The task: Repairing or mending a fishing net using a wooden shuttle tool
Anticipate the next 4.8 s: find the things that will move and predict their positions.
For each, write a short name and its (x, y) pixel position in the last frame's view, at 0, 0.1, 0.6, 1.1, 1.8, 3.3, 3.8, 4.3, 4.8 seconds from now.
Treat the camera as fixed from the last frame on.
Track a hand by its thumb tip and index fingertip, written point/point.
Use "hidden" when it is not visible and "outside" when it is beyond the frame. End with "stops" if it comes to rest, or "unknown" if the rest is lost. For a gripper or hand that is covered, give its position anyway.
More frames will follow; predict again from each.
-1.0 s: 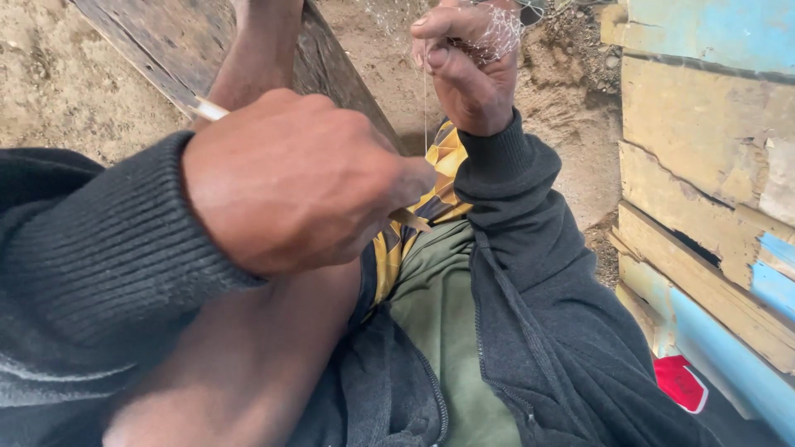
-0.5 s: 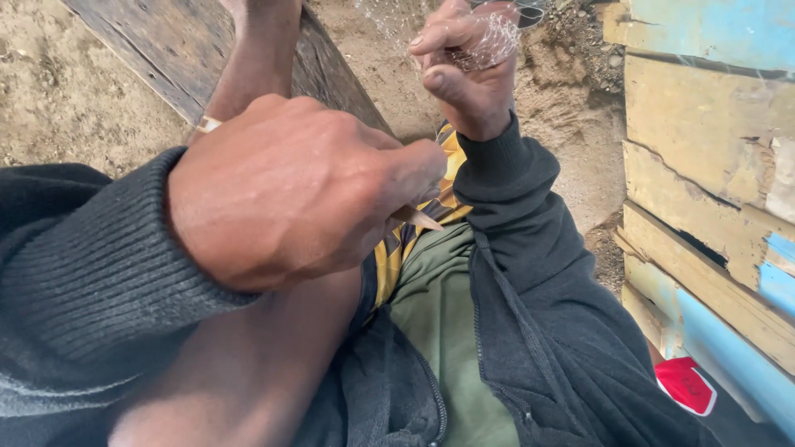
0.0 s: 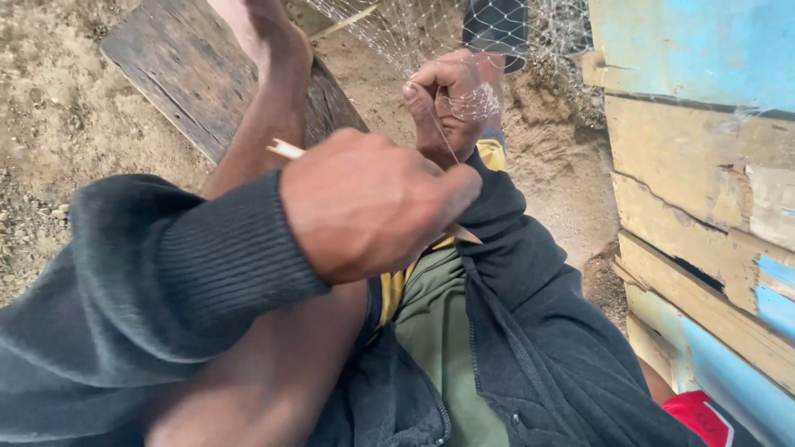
wooden netting shuttle: (375, 192) (395, 199) (367, 139) (388, 71) (394, 95) (392, 71) (416, 83) (391, 72) (353, 55)
white mesh fishing net: (441, 37) (442, 34) outside outside outside outside outside outside (454, 19)
left hand: (461, 192)/(423, 212) (474, 211)/(439, 223) (475, 166)/(450, 135) (411, 68)/(423, 56) (413, 101)/(425, 94) (400, 67)/(405, 59) (445, 99)/(455, 76) (480, 110)/(497, 116) (394, 33)/(385, 43)
right hand: (413, 81)/(413, 96) (416, 79)/(419, 86) (480, 42)/(458, 44) (462, 46)/(458, 42) (498, 39)/(464, 29) (487, 66)/(453, 46) (464, 57)/(438, 47) (448, 71)/(436, 75) (441, 82)/(426, 81)

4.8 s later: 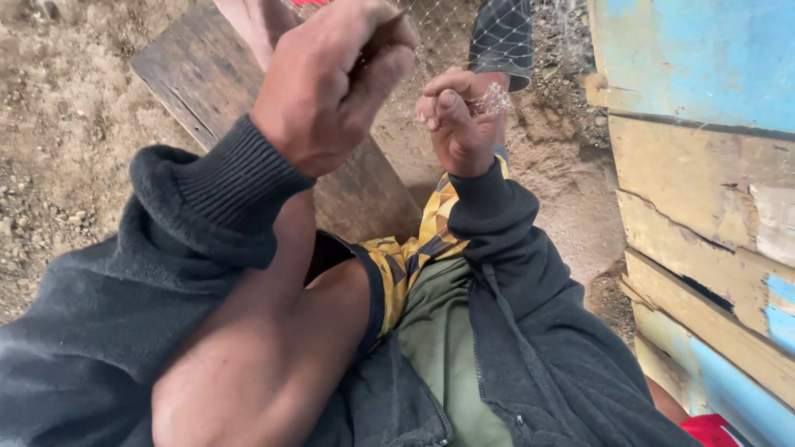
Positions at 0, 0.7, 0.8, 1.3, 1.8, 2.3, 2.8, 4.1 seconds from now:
wooden netting shuttle: (360, 68) (314, 159) (314, 164) (325, 175) (335, 183) (348, 205) (355, 228) hidden
white mesh fishing net: (457, 37) (433, 58) (432, 59) (425, 67) (420, 67) (425, 67) (432, 56) (422, 19)
left hand: (399, 49)/(391, 58) (399, 174)/(398, 171) (404, 200)/(399, 182) (405, 199)/(399, 201) (410, 208)/(403, 213) (422, 233)/(427, 221) (431, 250)/(424, 250) (394, 77)/(413, 46)
right hand: (445, 96)/(430, 95) (438, 110)/(422, 107) (437, 112)/(421, 109) (433, 120)/(414, 120) (425, 120)/(405, 124) (407, 138)/(407, 132) (407, 147)/(407, 133) (477, 67)/(483, 72)

